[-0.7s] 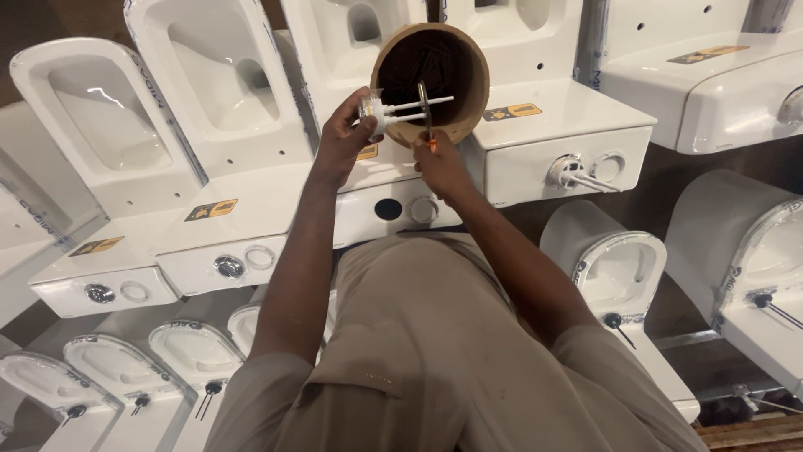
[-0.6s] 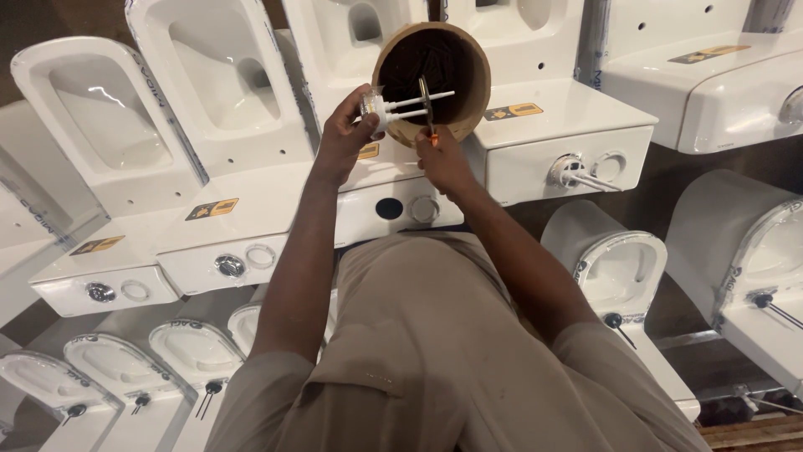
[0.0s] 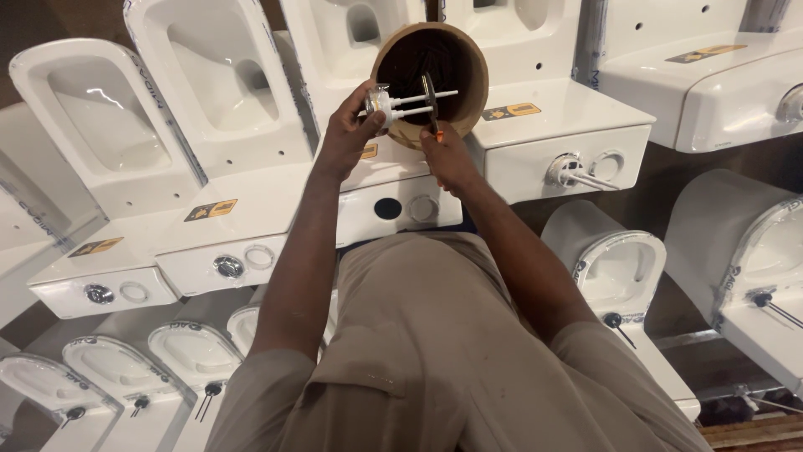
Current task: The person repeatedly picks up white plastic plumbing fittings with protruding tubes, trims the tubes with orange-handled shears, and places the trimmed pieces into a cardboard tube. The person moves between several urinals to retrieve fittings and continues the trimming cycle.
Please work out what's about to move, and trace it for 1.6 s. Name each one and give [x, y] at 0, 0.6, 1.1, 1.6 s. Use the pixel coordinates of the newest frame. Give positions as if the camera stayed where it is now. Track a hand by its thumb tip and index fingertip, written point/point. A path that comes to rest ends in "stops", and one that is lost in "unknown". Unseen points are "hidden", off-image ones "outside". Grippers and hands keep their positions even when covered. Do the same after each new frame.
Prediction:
chrome flush button with white tubes: [381, 105] [384, 132] [378, 232] [386, 221]
orange-handled shears: [434, 116] [452, 137] [465, 220] [447, 273]
left hand: [382, 113]/[375, 80] [405, 147]/[375, 102] [383, 244]/[378, 211] [384, 244]/[389, 213]
right hand: [423, 132]/[423, 132] [441, 150]/[443, 154] [454, 235]/[455, 233] [435, 281]/[442, 271]

